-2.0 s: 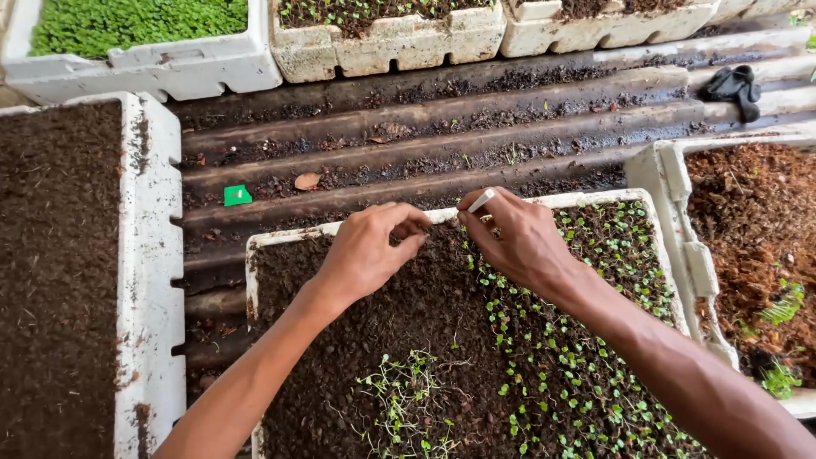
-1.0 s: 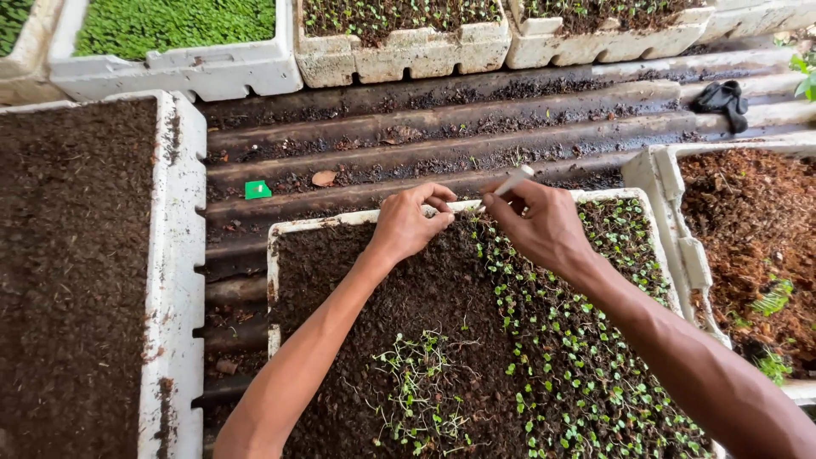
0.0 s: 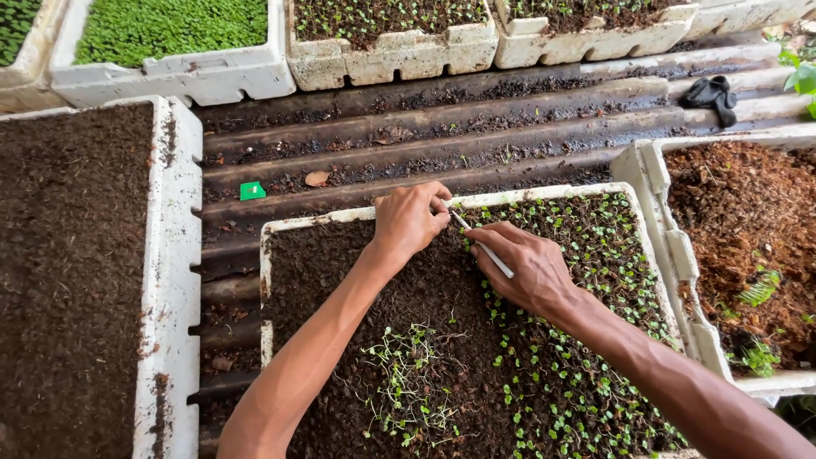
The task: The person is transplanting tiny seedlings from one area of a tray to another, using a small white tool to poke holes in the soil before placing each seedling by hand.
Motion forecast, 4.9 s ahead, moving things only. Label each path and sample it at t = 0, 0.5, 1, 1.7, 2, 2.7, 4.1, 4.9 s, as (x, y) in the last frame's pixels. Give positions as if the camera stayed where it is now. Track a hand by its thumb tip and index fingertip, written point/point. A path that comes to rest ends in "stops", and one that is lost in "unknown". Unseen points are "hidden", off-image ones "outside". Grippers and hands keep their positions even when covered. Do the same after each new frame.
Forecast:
small white pen-like tool: (483, 245) (478, 241) (473, 226) (504, 224) (485, 202) (469, 194) (493, 250) (480, 245)
tiny green seedling: hidden hidden hidden hidden hidden (449, 318) (454, 215) (456, 214)
left hand: (443, 219)/(446, 202) (428, 217)/(434, 207) (440, 229)/(447, 221) (450, 315)/(443, 305) (446, 312)/(442, 304) (438, 304)/(437, 306) (442, 222)/(438, 225) (428, 223)/(431, 222)
right hand: (475, 249)/(469, 238) (470, 238)/(467, 236) (463, 227)/(464, 231) (491, 229)/(487, 224) (472, 214)/(470, 209) (460, 208)/(460, 210) (486, 251)/(479, 243) (467, 239)/(464, 237)

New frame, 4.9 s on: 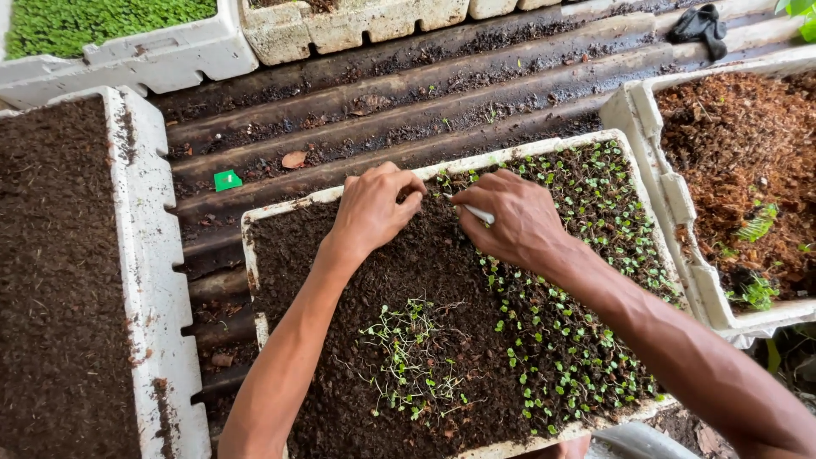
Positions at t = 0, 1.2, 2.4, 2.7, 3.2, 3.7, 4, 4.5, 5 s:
small white pen-like tool: (472, 210) (537, 256) (548, 228) (513, 177) (472, 169) (447, 189) (466, 172) (489, 227) (480, 230)
tiny green seedling: hidden hidden (404, 243) (390, 236) (428, 179) (428, 192) stops
left hand: (415, 193)/(418, 192) (426, 318)/(436, 294) (403, 252)/(403, 230) (373, 246)/(374, 241) (418, 193)/(416, 194) (421, 200)/(418, 199) (427, 206)/(426, 204) (430, 203)/(428, 202) (434, 201)/(432, 195)
right hand: (458, 205)/(454, 204) (524, 262)/(511, 245) (535, 240)/(519, 219) (505, 192)/(498, 187) (464, 179)/(459, 176) (447, 195)/(452, 193) (455, 185)/(454, 185) (479, 230)/(472, 222) (469, 229)/(464, 222)

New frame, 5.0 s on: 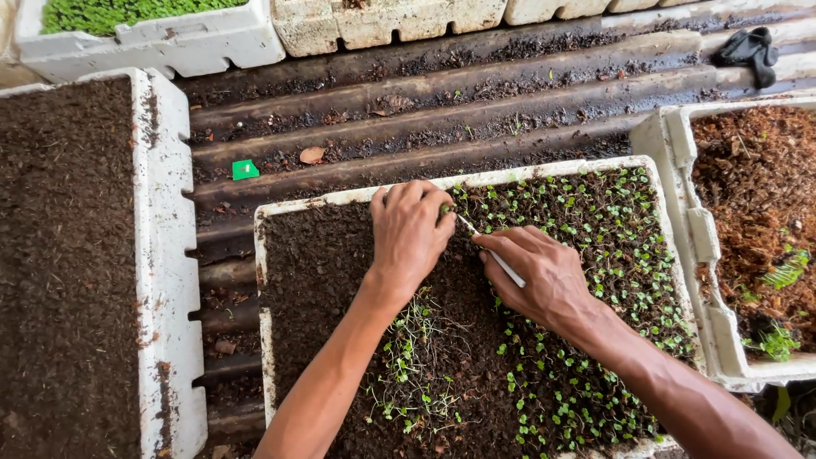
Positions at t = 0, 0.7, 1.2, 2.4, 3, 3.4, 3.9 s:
small white pen-like tool: (492, 254) (479, 243) (509, 239) (504, 234) (521, 241) (529, 245) (536, 246)
left hand: (448, 216)/(446, 209) (445, 233)/(450, 226) (428, 225)/(438, 218) (441, 230)/(448, 217) (410, 257)/(425, 249) (428, 275)/(440, 265) (395, 255)/(404, 239)
right hand: (481, 252)/(477, 244) (468, 239)/(472, 245) (501, 242)/(493, 238) (495, 234)/(484, 226) (510, 244)/(499, 235) (518, 250)/(504, 234) (524, 251)/(512, 234)

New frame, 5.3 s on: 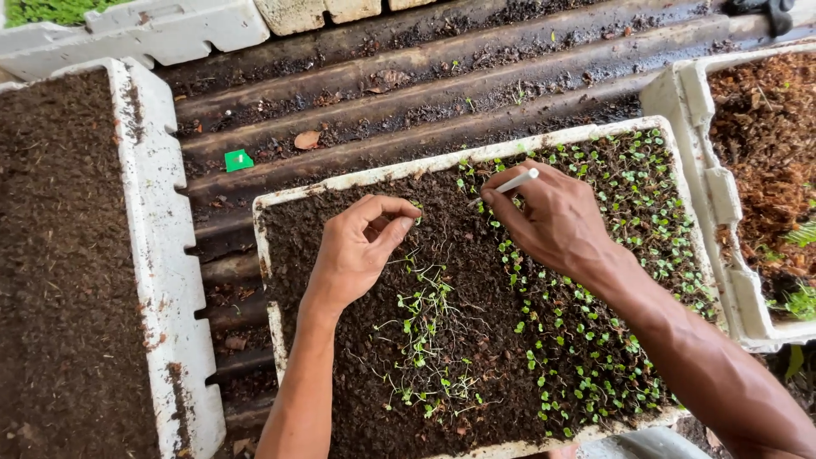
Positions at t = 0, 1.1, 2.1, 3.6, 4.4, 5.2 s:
small white pen-like tool: (506, 187) (540, 185) (505, 237) (521, 203) (492, 209) (495, 219)
tiny green seedling: (417, 213) (463, 205) (458, 213) (421, 218) (404, 233) (440, 237)
left hand: (408, 224)/(416, 216) (460, 212)/(467, 180) (443, 220)/(447, 212) (407, 219)/(423, 214) (389, 231)/(398, 218) (425, 242)/(427, 234)
right hand: (491, 194)/(491, 192) (519, 199)/(514, 197) (490, 234)/(485, 229) (508, 212)/(501, 207) (480, 215)/(481, 214) (484, 222)/(487, 219)

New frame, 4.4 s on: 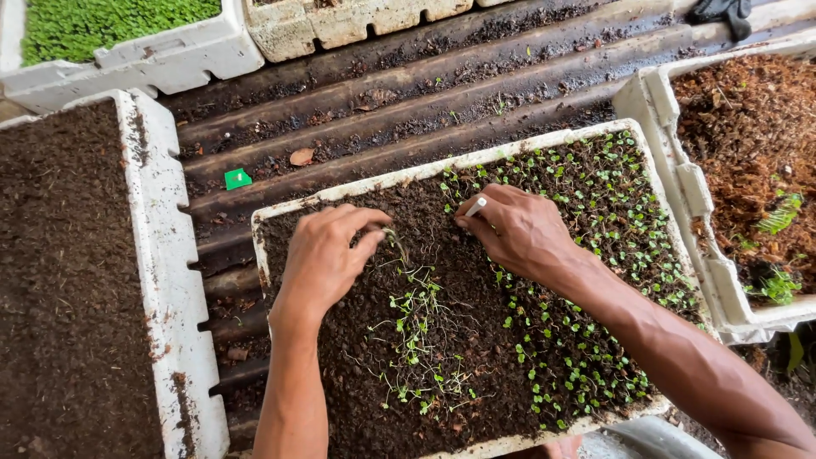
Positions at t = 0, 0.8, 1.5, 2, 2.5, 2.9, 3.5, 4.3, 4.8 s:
small white pen-like tool: (473, 210) (477, 220) (507, 218) (501, 251) (508, 249) (500, 257) (486, 242) (511, 227) (477, 221)
tiny green seedling: (393, 237) (425, 238) (440, 229) (444, 231) (433, 225) (428, 229) (430, 230) (428, 230) (438, 237)
left hand: (378, 235)/(386, 223) (410, 242)/(412, 235) (430, 235)/(433, 222) (435, 232)/(439, 225) (424, 229)/(426, 222) (418, 231)/(421, 226) (421, 229)/(426, 224) (417, 232)/(419, 228) (430, 237)/(429, 233)
right hand: (462, 217)/(463, 216) (466, 223)/(469, 220) (490, 224)/(486, 219) (486, 254)/(477, 246) (494, 252)/(486, 244) (488, 259)/(480, 251) (472, 237)/(474, 240) (497, 235)/(494, 232) (471, 231)/(469, 229)

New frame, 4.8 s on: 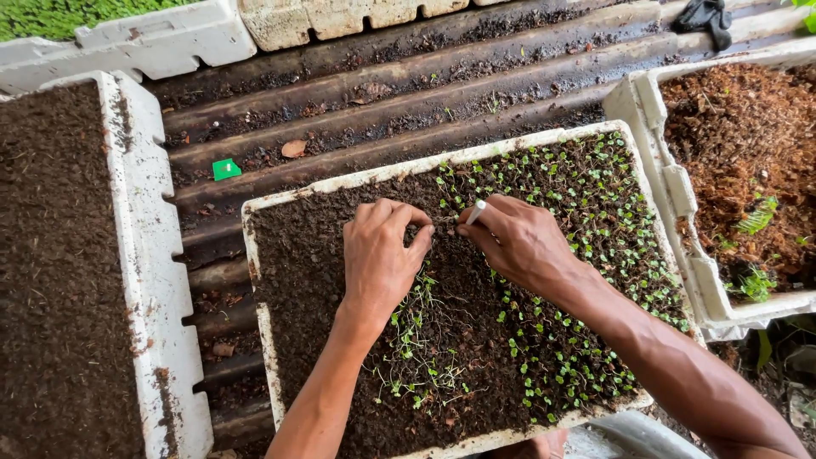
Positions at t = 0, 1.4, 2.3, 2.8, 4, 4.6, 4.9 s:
small white pen-like tool: (473, 215) (499, 264) (536, 255) (524, 249) (465, 231) (533, 281) (515, 295)
tiny green seedling: (435, 229) (455, 234) (459, 229) (459, 229) hidden hidden hidden
tiny green seedling: hidden hidden hidden hidden (425, 239) (466, 242) (462, 239)
left hand: (426, 230)/(424, 227) (440, 236)/(439, 235) (424, 223)/(428, 216) (385, 258)/(388, 250) (416, 246)/(419, 232) (459, 250)/(461, 243) (455, 249)/(460, 237)
right hand: (468, 225)/(465, 223) (487, 262)/(480, 257) (520, 253)/(504, 244) (508, 254)/(493, 240) (468, 245)/(473, 248) (519, 280)/(509, 269) (505, 298)/(494, 281)

